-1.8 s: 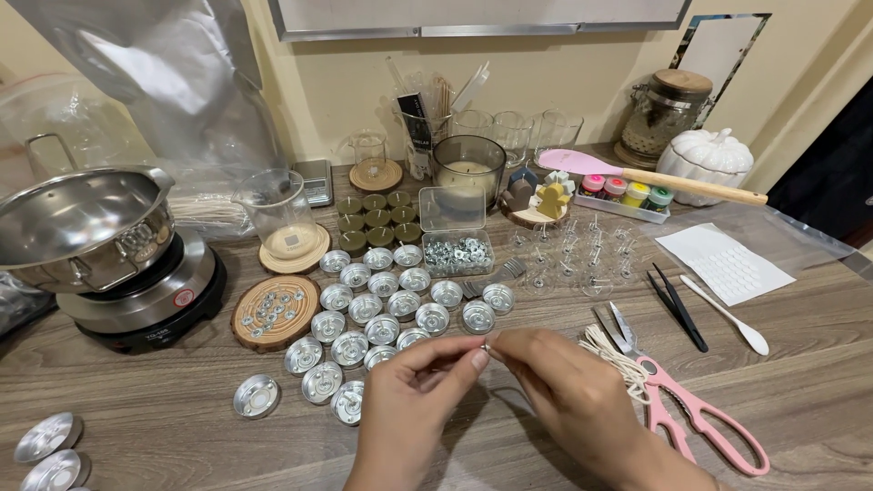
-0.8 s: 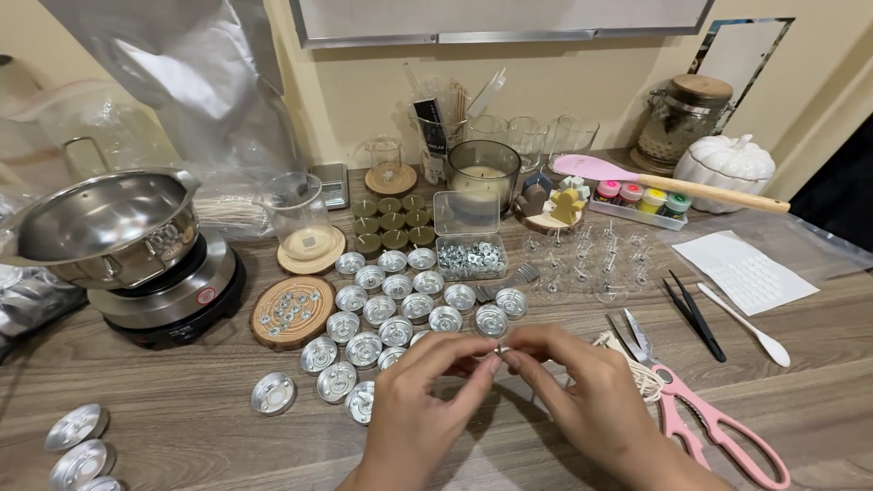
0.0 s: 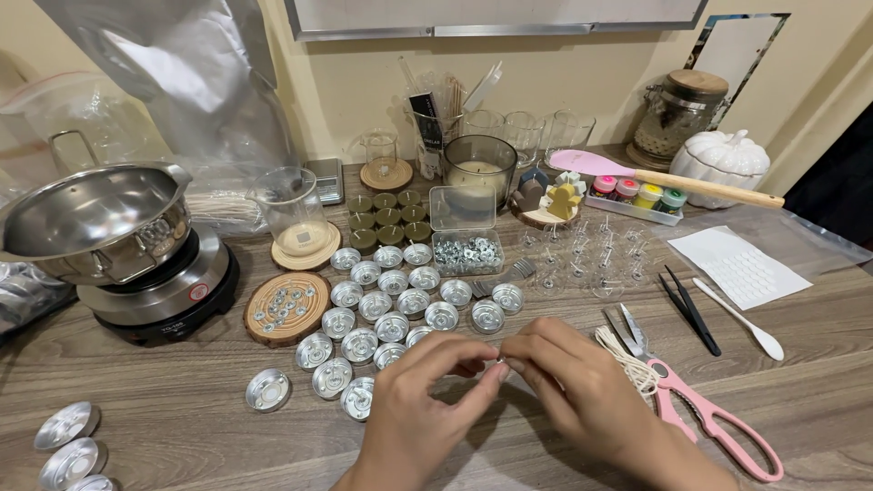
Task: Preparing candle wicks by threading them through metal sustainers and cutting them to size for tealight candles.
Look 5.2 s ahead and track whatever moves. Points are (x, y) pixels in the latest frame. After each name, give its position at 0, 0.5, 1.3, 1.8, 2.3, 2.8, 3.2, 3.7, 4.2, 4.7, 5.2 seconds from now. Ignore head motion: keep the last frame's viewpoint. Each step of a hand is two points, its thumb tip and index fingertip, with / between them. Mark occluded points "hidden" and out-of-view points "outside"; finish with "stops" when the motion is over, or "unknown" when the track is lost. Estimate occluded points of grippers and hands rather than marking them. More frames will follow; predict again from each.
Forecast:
bundle of white wick string: (633, 368) (631, 369) (633, 364) (579, 439) (565, 435) (566, 441) (561, 432) (559, 425) (559, 435) (634, 362) (634, 364)
left hand: (498, 373)/(491, 355) (496, 371)/(496, 353) (493, 371)/(494, 354) (493, 365)/(495, 344) (491, 368)/(487, 355) (499, 374)/(494, 377) (499, 375)/(494, 378) (492, 369)/(491, 344) (484, 364)/(487, 348) (488, 366)/(489, 347) (496, 366)/(497, 340)
right hand: (518, 366)/(509, 346) (512, 359)/(507, 368) (513, 363)/(504, 350) (518, 350)/(504, 354) (510, 369)/(493, 343) (515, 381)/(506, 358) (514, 379)/(506, 359) (519, 354)/(510, 336) (515, 364)/(507, 343) (524, 369)/(508, 341) (518, 360)/(504, 348)

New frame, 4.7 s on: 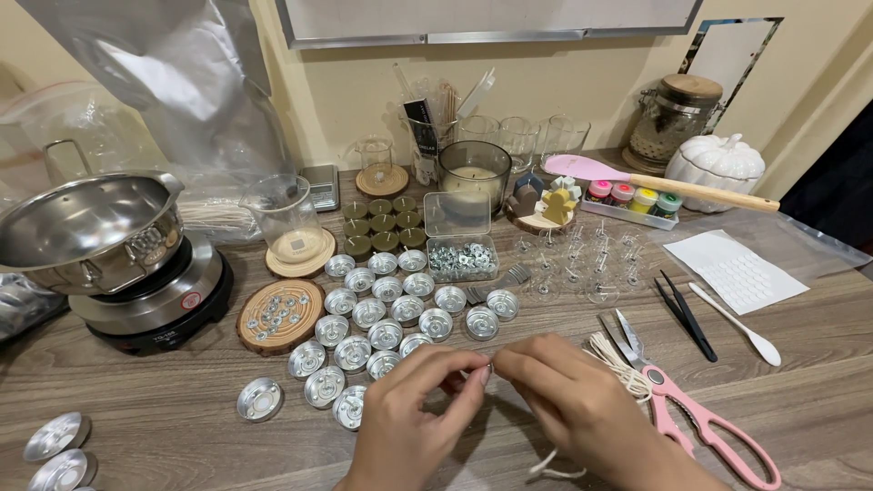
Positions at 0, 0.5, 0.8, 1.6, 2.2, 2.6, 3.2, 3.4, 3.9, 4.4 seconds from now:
bundle of white wick string: (626, 375) (626, 376) (626, 376) (625, 375) (629, 375) (628, 374) (625, 374) (622, 372) (537, 425) (632, 381)
small metal wick sustainer: (491, 364) (491, 360) (489, 361) (492, 371) (494, 367) (488, 375) (489, 376) (488, 375) (491, 346) (489, 354)
left hand: (480, 380)/(480, 360) (487, 379)/(489, 353) (484, 378)/(486, 352) (487, 385)/(486, 363) (481, 378)/(475, 366) (479, 385)/(474, 378) (484, 378)/(488, 386) (483, 378)/(490, 382) (477, 366)/(473, 362) (471, 372)/(475, 353)
right hand: (515, 382)/(499, 354) (509, 372)/(496, 360) (504, 373)/(504, 349) (505, 374)/(495, 381) (517, 375)/(504, 354) (504, 388)/(489, 357) (498, 392)/(488, 363) (493, 391)/(484, 362) (505, 363)/(493, 330) (498, 373)/(491, 341)

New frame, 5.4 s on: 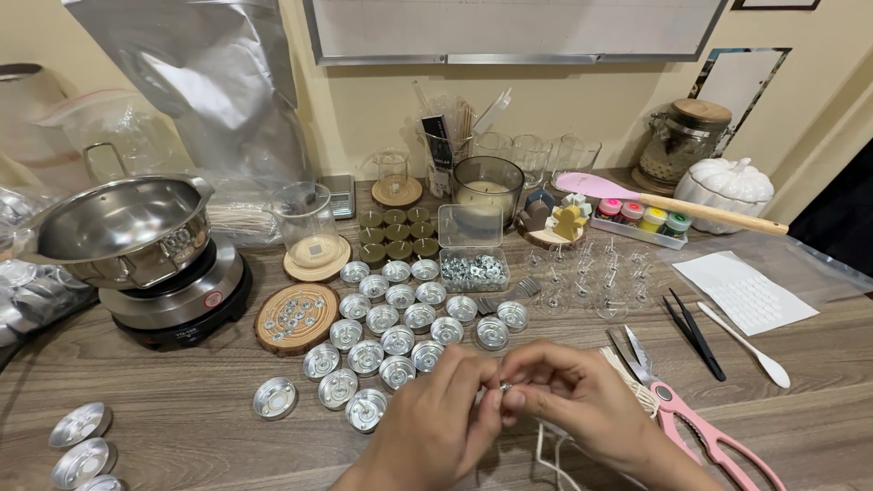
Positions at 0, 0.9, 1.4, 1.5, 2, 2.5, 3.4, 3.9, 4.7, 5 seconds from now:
bundle of white wick string: (552, 451) (543, 449) (537, 452) (536, 452) (537, 449) (533, 444) (519, 428) (506, 412) (511, 403) (513, 397)
small metal wick sustainer: (503, 387) (504, 372) (499, 375) (498, 374) (491, 369) (478, 359) (466, 349) (481, 342) (479, 351) (468, 350)
left hand: (494, 395)/(486, 379) (489, 386)/(484, 366) (490, 392)/(484, 374) (490, 389)/(486, 370) (483, 385)/(481, 367) (472, 373)/(469, 366) (460, 364)/(455, 355) (471, 365)/(468, 337) (466, 371)/(471, 355) (469, 367)/(469, 345)
right hand: (514, 398)/(501, 379) (519, 383)/(505, 361) (508, 391)/(500, 369) (510, 391)/(501, 365) (501, 381)/(489, 361) (490, 368)/(474, 348) (478, 353)/(476, 339) (492, 348)/(483, 332) (497, 355)/(487, 354) (499, 351)/(492, 354)

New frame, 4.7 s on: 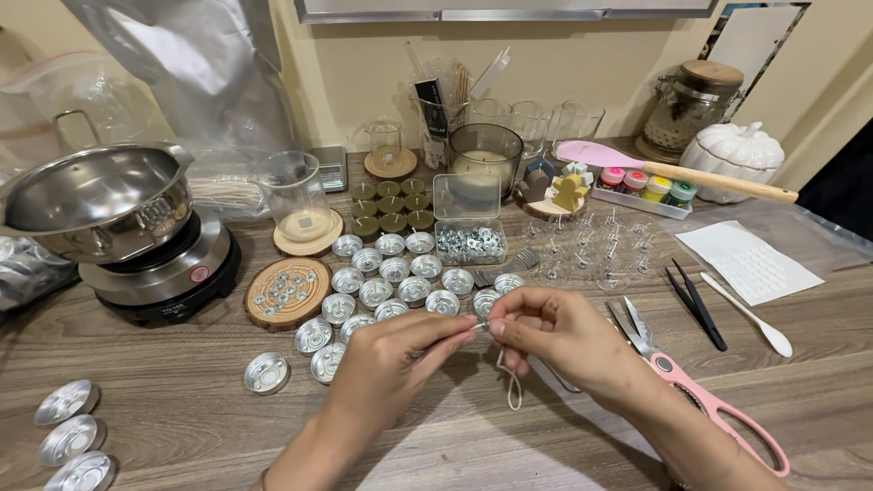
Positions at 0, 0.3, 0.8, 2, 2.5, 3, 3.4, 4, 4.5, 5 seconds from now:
pink-handled scissors: (683, 385) (683, 385) (683, 385) (676, 389) (756, 393) (546, 437) (535, 426) (535, 426) (711, 373) (732, 369)
bundle of white wick string: (513, 376) (515, 370) (506, 368) (609, 367) (609, 369) (623, 374) stops
small metal wick sustainer: (480, 325) (469, 324) (480, 330) (478, 330) (483, 337) (494, 332) (501, 344) (497, 338) (349, 298) (287, 389)
left hand: (466, 345)/(472, 328) (469, 341)/(470, 319) (470, 343)/(475, 326) (466, 342)/(474, 325) (472, 348)/(478, 335) (482, 348)/(487, 337) (490, 360)/(495, 346) (488, 353)/(492, 343) (344, 312)/(346, 294) (286, 406)/(285, 388)
right hand: (498, 329)/(488, 328) (500, 324)/(493, 328) (494, 329)/(484, 325) (687, 455)/(716, 424) (796, 436)/(765, 393) (545, 480)/(542, 458) (514, 458)/(522, 433) (523, 463)/(531, 422) (700, 431)/(681, 391) (730, 412)/(767, 391)

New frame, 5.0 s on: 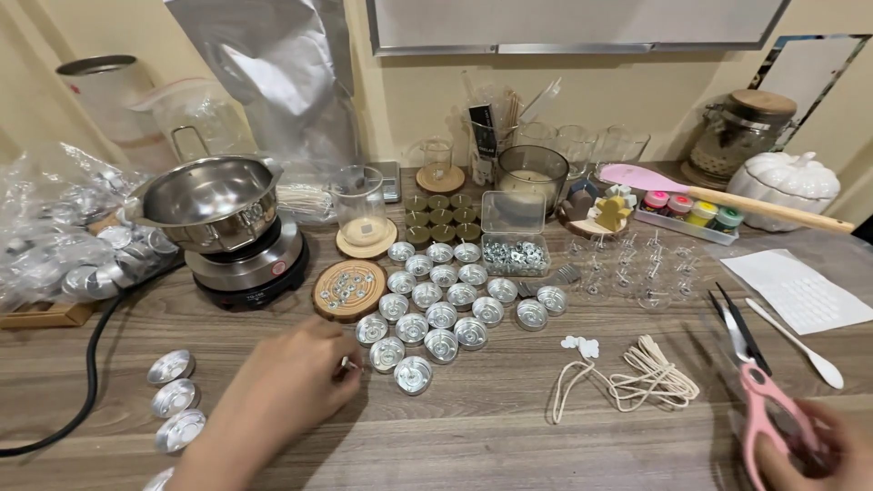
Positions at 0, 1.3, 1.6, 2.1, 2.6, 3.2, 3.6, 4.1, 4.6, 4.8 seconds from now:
pink-handled scissors: (764, 394) (728, 395) (726, 388) (731, 393) stops
bundle of white wick string: (651, 378) (651, 378) (651, 378) (635, 373) (634, 356) (643, 367) (640, 359) (638, 357) (607, 372) (600, 366)
small metal wick sustainer: (349, 363) (325, 357) stops
left hand: (350, 374)/(350, 360) (346, 303)/(351, 262) (516, 372)/(513, 357) (588, 371)/(580, 363) (597, 416)/(592, 396) (585, 400)/(588, 386) (570, 384)/(572, 369) (560, 365)/(559, 352) (557, 365)/(556, 357) (548, 355)/(550, 350)
right hand: (761, 437)/(801, 420) (726, 443)/(772, 407) (716, 421)/(745, 386) (632, 382)/(630, 363) (607, 383)/(587, 382) (616, 407)/(603, 412) (585, 379)/(574, 384) (577, 369)/(567, 354) (569, 361)/(567, 352) (562, 351)/(562, 342)

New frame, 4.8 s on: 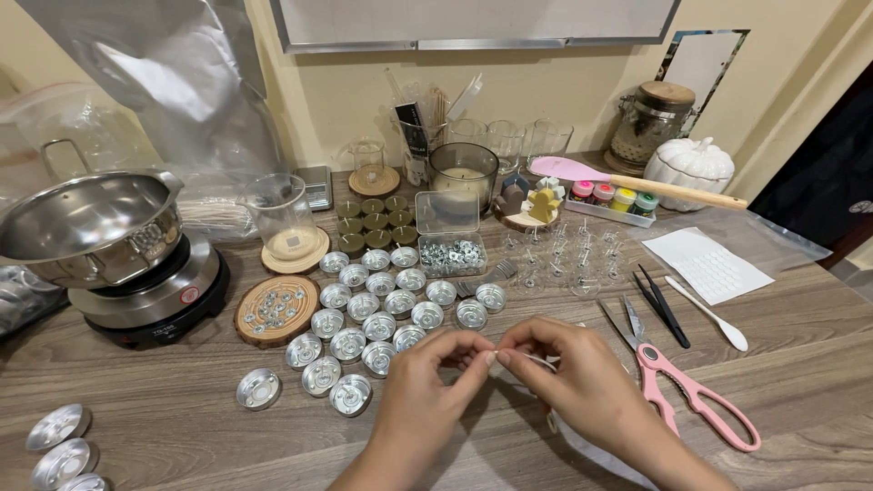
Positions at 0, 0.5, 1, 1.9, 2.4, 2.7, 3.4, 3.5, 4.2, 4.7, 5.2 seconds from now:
bundle of white wick string: (543, 361) (536, 352) (538, 358) (537, 391) (537, 390) (565, 380) (553, 396) (550, 394) (573, 350) (578, 353) (567, 347)
small metal wick sustainer: hidden hidden hidden hidden hidden hidden hidden hidden (421, 329) (428, 327) (438, 341)
left hand: (488, 360)/(491, 354) (487, 353)/(483, 346) (483, 360)/(488, 351) (328, 373)/(327, 345) (271, 347)/(269, 342) (395, 286)/(379, 296) (441, 243)/(443, 245) (445, 239)/(445, 239) (413, 331)/(425, 330) (413, 335)/(425, 320) (429, 355)/(436, 332)
right hand: (501, 355)/(502, 343) (498, 353)/(493, 340) (504, 355)/(500, 352) (504, 350)/(501, 348) (503, 345)/(503, 342) (542, 319)/(532, 321) (531, 328)/(528, 325) (528, 329)/(524, 329) (449, 331)/(438, 328) (460, 335)/(451, 331) (452, 344)/(453, 331)

